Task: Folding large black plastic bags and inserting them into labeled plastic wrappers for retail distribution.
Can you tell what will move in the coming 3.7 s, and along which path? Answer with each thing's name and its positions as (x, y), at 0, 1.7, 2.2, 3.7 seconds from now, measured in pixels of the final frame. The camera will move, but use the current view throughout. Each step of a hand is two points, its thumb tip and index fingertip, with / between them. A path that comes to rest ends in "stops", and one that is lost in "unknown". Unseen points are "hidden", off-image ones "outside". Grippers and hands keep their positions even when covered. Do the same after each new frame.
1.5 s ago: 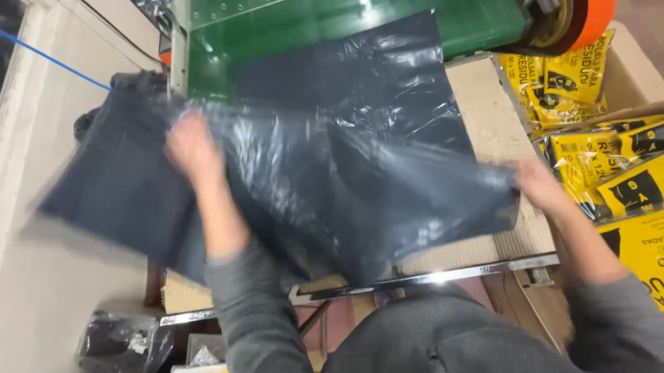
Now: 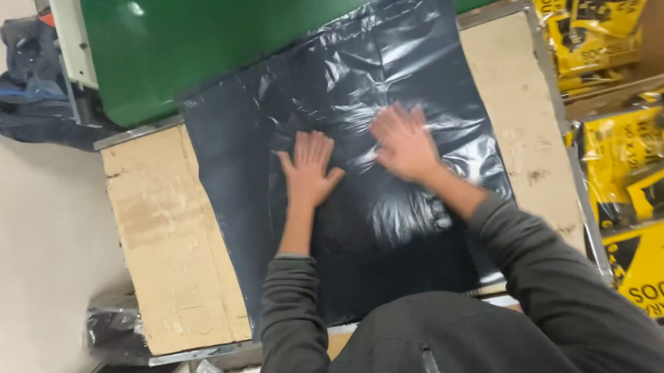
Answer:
large black plastic bags: (348, 176) (318, 173) (311, 191) (391, 218)
right hand: (386, 148)/(385, 115) (457, 62)/(466, 49) (450, 208)/(449, 193) (386, 266)/(384, 266)

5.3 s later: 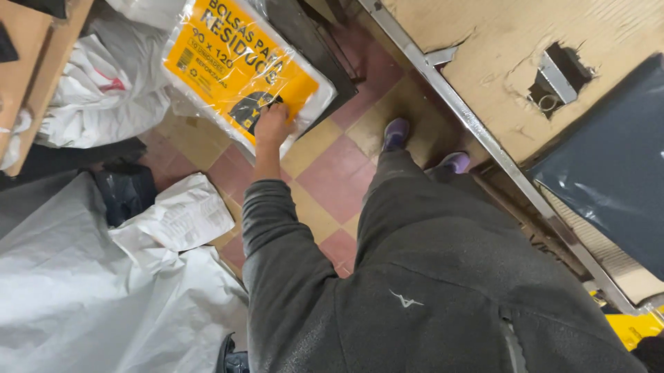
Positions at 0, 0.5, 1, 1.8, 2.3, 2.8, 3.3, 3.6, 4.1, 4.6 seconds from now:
large black plastic bags: hidden hidden (629, 237) (578, 271) (619, 223) (571, 184) (568, 174) (541, 234) hidden hidden
yellow labeled plastic wrapper: (244, 70) (251, 63) (383, 97) outside outside outside outside (661, 189) outside outside
left hand: (292, 121)/(284, 114) (287, 108)/(286, 106) (361, 46)/(357, 36) (639, 154)/outside (541, 129)/(548, 117) (549, 76)/(566, 56) (543, 97)/(588, 75) (485, 187)/(519, 187) outside outside

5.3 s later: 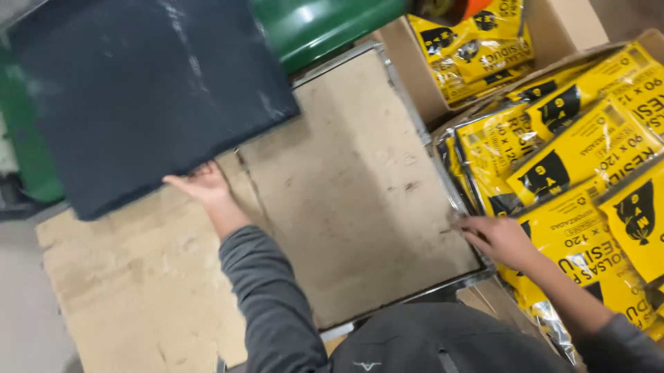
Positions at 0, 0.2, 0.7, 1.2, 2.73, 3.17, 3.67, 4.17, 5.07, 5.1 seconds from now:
large black plastic bags: (156, 93) (193, 146) (260, 298) (285, 202) (326, 227) (312, 278) (293, 278) (291, 242) (294, 286) (300, 291)
left hand: (166, 177)/(182, 154) (200, 213)/(209, 195) outside (161, 242)/(134, 228) (300, 207)/(298, 198) (135, 292)/(188, 259) (169, 279)/(159, 274) unknown
right hand: (459, 235)/(457, 226) (431, 244)/(429, 234) (395, 257)/(387, 250) (407, 139)/(405, 144) (361, 97)/(369, 84) (386, 168)/(383, 158) (360, 163)/(345, 159) (380, 158)/(377, 156) (353, 266)/(364, 225) (347, 268)/(358, 228)

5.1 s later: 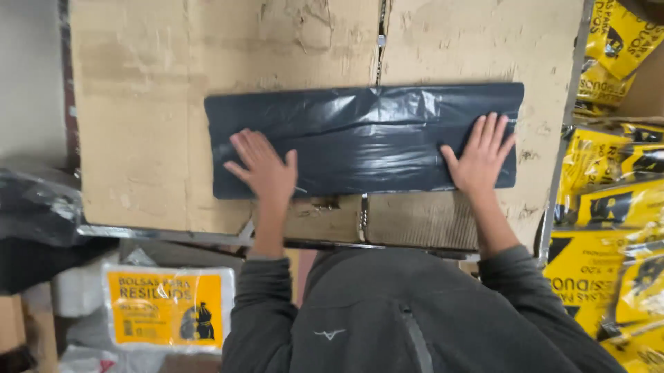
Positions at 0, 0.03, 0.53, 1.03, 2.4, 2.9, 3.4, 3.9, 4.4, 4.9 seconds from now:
large black plastic bags: (363, 140) (364, 149) (388, 163) (420, 179) hidden hidden hidden (453, 238) (468, 243) (614, 245)
yellow labeled plastic wrapper: (168, 308) (168, 308) (168, 308) (168, 308) (168, 308) (142, 310) (146, 335) (396, 190) (515, 187) (447, 131)
left hand: (307, 161)/(277, 135) (319, 159)/(293, 131) (305, 213)/(294, 175) (400, 196)/(393, 194) (250, 286)/(248, 281) (211, 308)/(208, 308) (149, 338)/(151, 331) (426, 189)/(431, 187) (509, 213)/(508, 212) (429, 188)/(427, 180)
right hand: (426, 154)/(463, 120) (419, 153)/(456, 119) (419, 167)/(441, 132) (391, 229)/(387, 215) unknown

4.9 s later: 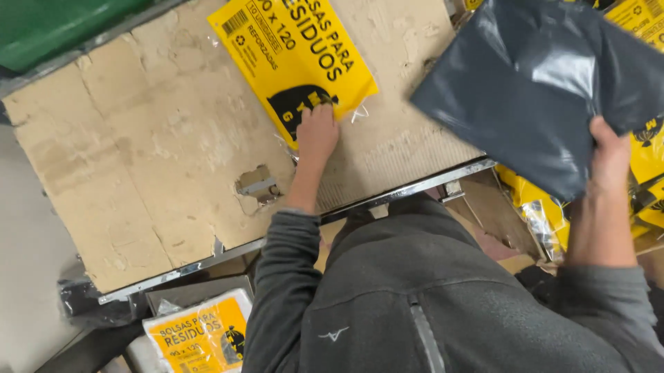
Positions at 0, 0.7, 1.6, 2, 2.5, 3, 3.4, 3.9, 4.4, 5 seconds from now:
large black plastic bags: (539, 88) (441, 179) (430, 121) (380, 137) (381, 143) hidden hidden hidden hidden hidden
yellow labeled plastic wrapper: (294, 57) (302, 62) (299, 39) (297, 30) (330, 46) (457, 81) outside hidden outside outside
large black plastic bags: hidden hidden hidden hidden hidden outside outside outside outside (232, 82)
left hand: (337, 121)/(330, 114) (334, 132)/(331, 114) (316, 124)/(306, 101) (290, 125)/(281, 110) (320, 154)/(322, 128) (460, 195)/(484, 187) (260, 56)/(260, 44) unknown
right hand: (589, 116)/(587, 99) (496, 177)/(490, 166) (484, 135)/(472, 141) (429, 112)/(427, 110) (419, 87)/(420, 81) (469, 148)/(482, 89) outside outside outside (364, 59)/(361, 58)

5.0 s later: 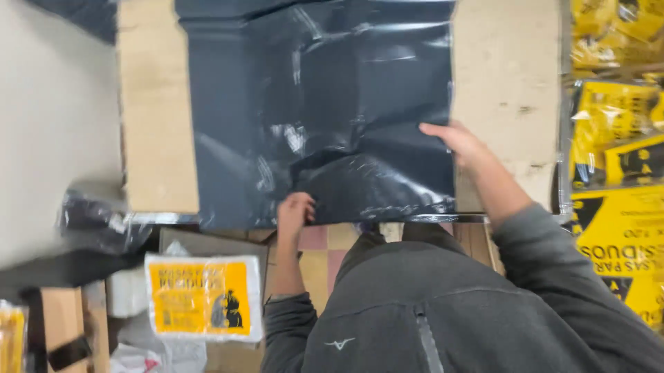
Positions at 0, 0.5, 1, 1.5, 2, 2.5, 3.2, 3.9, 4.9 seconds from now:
large black plastic bags: (322, 109) (265, 184) (310, 116) outside (371, 6) (346, 79) (304, 82) (243, 31) (296, 112)
left hand: (303, 196)/(309, 202) (230, 230)/(249, 208) (179, 158)/(181, 138) (233, 45)/(215, 56) (229, 148)/(223, 154) (375, 65)/(372, 28) (169, 44)/(182, 49) (167, 118)/(165, 106) (295, 114)/(277, 79)
right hand: (422, 132)/(419, 128) (446, 194)/(439, 162) unknown

